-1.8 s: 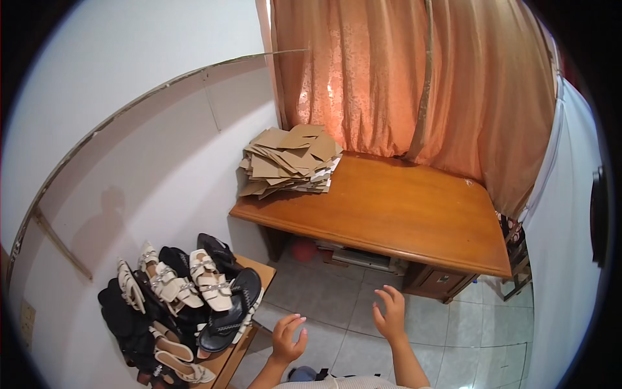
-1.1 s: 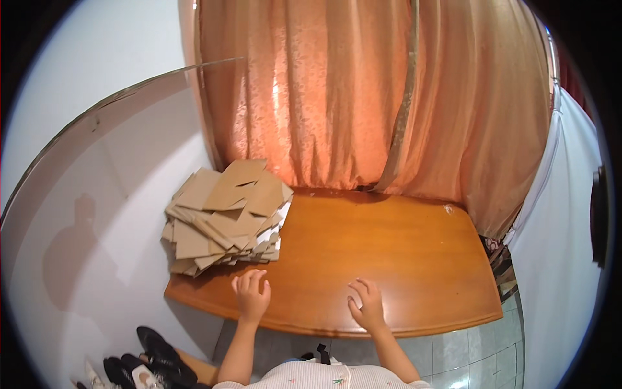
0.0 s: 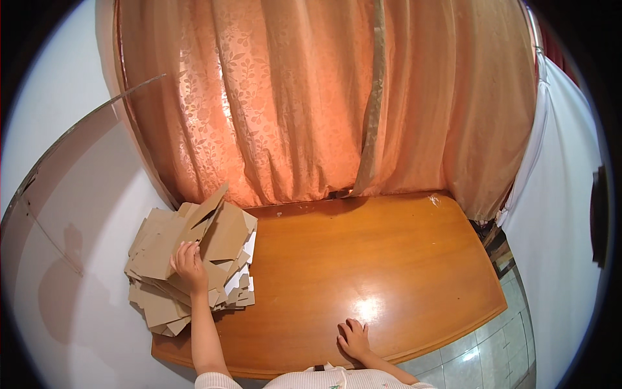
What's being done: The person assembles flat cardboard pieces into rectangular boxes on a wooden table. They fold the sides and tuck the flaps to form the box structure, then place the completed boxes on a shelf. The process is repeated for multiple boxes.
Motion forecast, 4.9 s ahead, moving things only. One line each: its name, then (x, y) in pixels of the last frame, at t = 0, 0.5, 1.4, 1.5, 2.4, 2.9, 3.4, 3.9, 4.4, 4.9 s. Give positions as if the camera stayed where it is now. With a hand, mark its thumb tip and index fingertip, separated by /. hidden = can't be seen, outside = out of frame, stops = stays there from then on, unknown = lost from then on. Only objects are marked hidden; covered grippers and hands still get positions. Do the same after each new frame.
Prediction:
brown cardboard box: (194, 230) (303, 255) (371, 304) (371, 305) (372, 315) (369, 312) (364, 309) (368, 308) (366, 310) (363, 317)
left hand: (197, 248)/(196, 243) (238, 276)/(243, 273) (316, 296)/(319, 299) (318, 288)/(321, 290) (322, 319)/(328, 317) (318, 309)/(325, 299) (319, 313)/(312, 298) (323, 308)/(313, 295) (325, 313)/(309, 296) (325, 327)/(311, 308)
right hand: (340, 338)/(342, 325) (384, 307)/(391, 292) (421, 294)/(409, 279) (425, 288)/(410, 271) (425, 304)/(422, 291) (407, 306)/(419, 286) (413, 305)/(411, 292) (419, 303)/(417, 292) (414, 309)/(414, 299) (409, 319)/(407, 304)

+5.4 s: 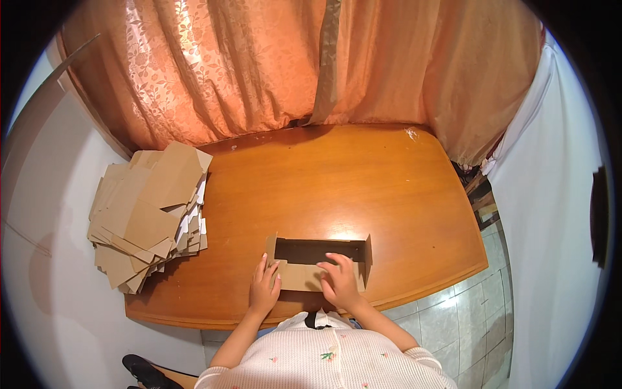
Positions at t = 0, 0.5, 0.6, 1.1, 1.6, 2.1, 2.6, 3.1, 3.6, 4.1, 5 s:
left hand: (277, 276)/(277, 263) (276, 277)/(280, 266) (275, 277)/(278, 265) (279, 275)/(281, 264) (279, 275)/(281, 262) (283, 276)/(285, 262) (284, 269)/(286, 256) (289, 252)/(287, 230) (291, 251)/(287, 228) (290, 252)/(285, 228) (288, 252)/(284, 233)
right hand: (326, 276)/(323, 265) (329, 259)/(334, 237) (329, 259)/(335, 236) (325, 264)/(326, 241) (315, 277)/(321, 269) (315, 276)/(321, 270) (321, 270)/(327, 259) (356, 274)/(376, 264) (353, 272)/(349, 267) (353, 262)/(365, 246) (360, 256)/(365, 246)

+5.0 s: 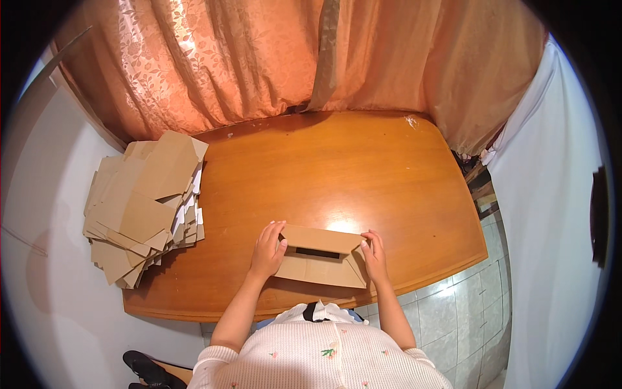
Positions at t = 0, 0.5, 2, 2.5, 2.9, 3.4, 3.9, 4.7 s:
brown cardboard box: (320, 256) (319, 255) (324, 213) (323, 222) (332, 227) (336, 241) (337, 240) (331, 233)
left hand: (287, 241)/(283, 222) (292, 243)/(280, 217) (271, 228)/(265, 219) (290, 266)/(285, 250) (300, 270)/(301, 264) (299, 276)/(302, 260) (296, 272)/(299, 256) (294, 270)/(296, 253)
right hand: (360, 245)/(365, 234) (346, 250)/(364, 230) (386, 228)/(383, 223) (362, 255)/(368, 243) (338, 285)/(333, 278) (316, 279)/(310, 259) (311, 278)/(300, 259) (295, 273)/(290, 253)

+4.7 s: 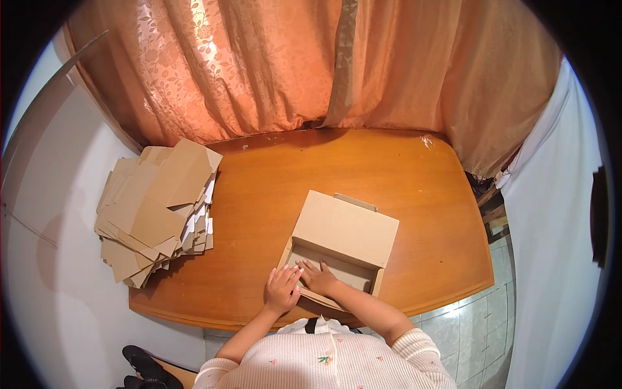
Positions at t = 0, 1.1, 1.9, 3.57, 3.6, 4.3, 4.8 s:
brown cardboard box: (338, 253) (339, 254) (339, 254) (299, 251) stops
left hand: (298, 287)/(301, 270) (298, 286)/(301, 274) (297, 285)/(300, 273) (331, 292)/(339, 271) (332, 291)/(340, 269) (333, 281)/(329, 277) (330, 292)/(329, 289)
right hand: (299, 288)/(297, 269) (296, 288)/(290, 273) (324, 285)/(320, 273) (339, 282)/(344, 259) stops

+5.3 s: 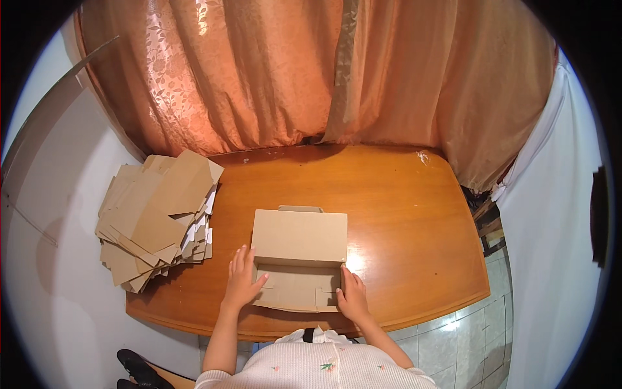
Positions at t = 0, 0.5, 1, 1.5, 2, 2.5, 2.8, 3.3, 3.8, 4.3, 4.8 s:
brown cardboard box: (299, 261) (303, 258) (304, 254) (301, 262) (300, 272) (301, 273) (302, 273) stops
left hand: (267, 274)/(254, 249) (283, 286)/(266, 256) (271, 244)/(244, 233) (267, 246)/(243, 231) (274, 285)/(244, 257) (283, 293)/(252, 268) (282, 295)/(257, 277) (284, 299)/(259, 280) (282, 300)/(262, 282) (283, 298)/(265, 283) (289, 300)/(272, 287)
right hand: (340, 291)/(344, 267) (333, 282)/(344, 257) (330, 271)/(344, 250) (332, 267)/(358, 246) (325, 284)/(359, 258) (326, 293)/(356, 270) (326, 296)/(355, 274) (329, 297)/(354, 278) (330, 296)/(354, 278) stops

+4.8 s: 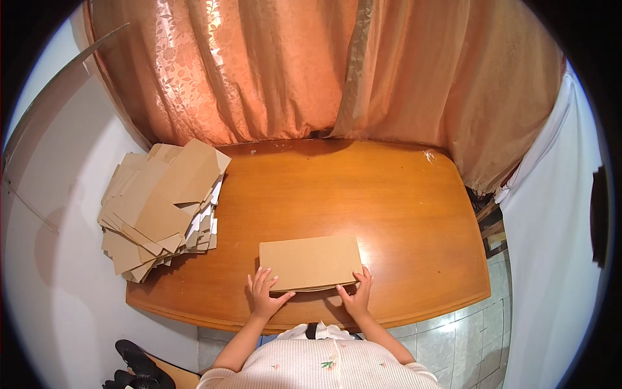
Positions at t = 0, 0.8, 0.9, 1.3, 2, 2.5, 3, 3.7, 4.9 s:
brown cardboard box: (310, 264) (309, 261) (309, 261) (309, 259) (310, 257) (309, 256) (306, 254) (301, 261) (138, 370)
left hand: (292, 293)/(276, 279) (294, 290)/(285, 276) (293, 290)/(285, 276) (302, 288)/(295, 275) (305, 287)/(305, 283) (305, 286)/(304, 282) (285, 265)/(284, 261) (297, 275)/(269, 253) outside/(134, 388)
right hand: (337, 287)/(355, 273) (333, 289)/(340, 278) (328, 288)/(333, 278) (318, 284)/(317, 271) (316, 277)/(317, 259) (323, 255)/(338, 228) (331, 264)/(342, 257) (326, 291)/(330, 276) outside

